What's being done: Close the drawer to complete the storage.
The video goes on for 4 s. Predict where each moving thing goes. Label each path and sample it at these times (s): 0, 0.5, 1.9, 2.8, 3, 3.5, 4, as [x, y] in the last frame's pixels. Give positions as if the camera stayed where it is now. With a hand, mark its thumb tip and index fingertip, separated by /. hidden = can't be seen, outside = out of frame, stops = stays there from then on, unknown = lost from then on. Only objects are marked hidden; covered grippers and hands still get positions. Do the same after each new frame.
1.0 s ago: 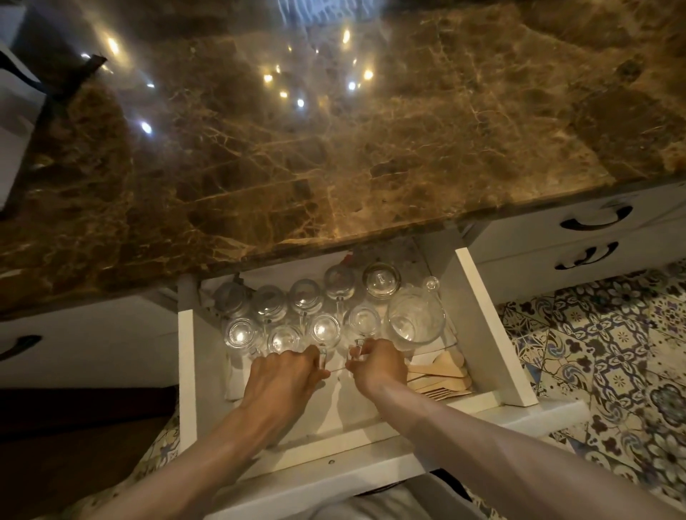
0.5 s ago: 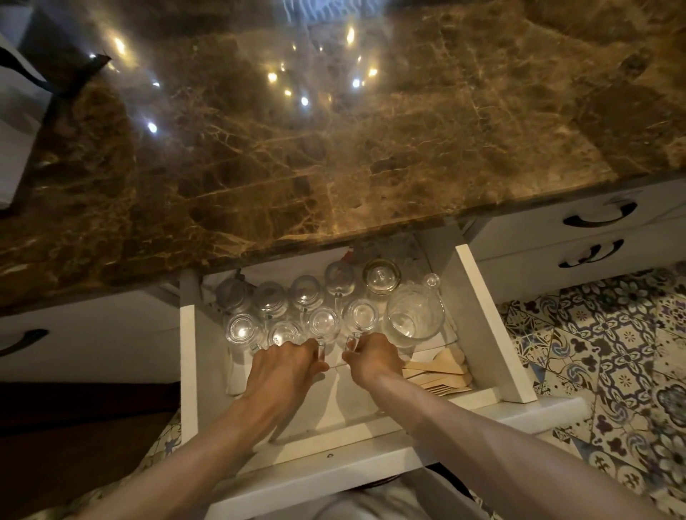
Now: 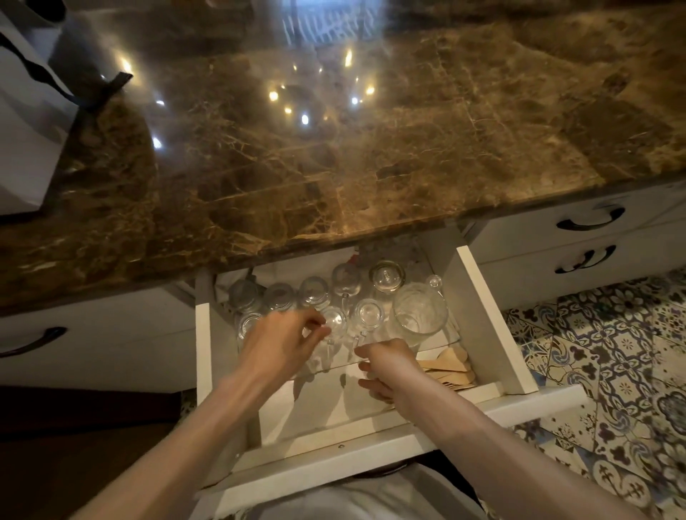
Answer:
white wooden drawer: [354, 373] [354, 373] [348, 362] [355, 295] [360, 286] [348, 275] [345, 271]
left hand: [331, 324]/[328, 315] [255, 194]/[233, 173] [249, 192]/[230, 173] [244, 186]/[229, 172] stops
right hand: [358, 350]/[356, 349] [354, 373]/[348, 361] [407, 415]/[381, 397] [381, 322]/[357, 313] [377, 309]/[354, 298] [365, 282]/[349, 270] [365, 266]/[349, 255]

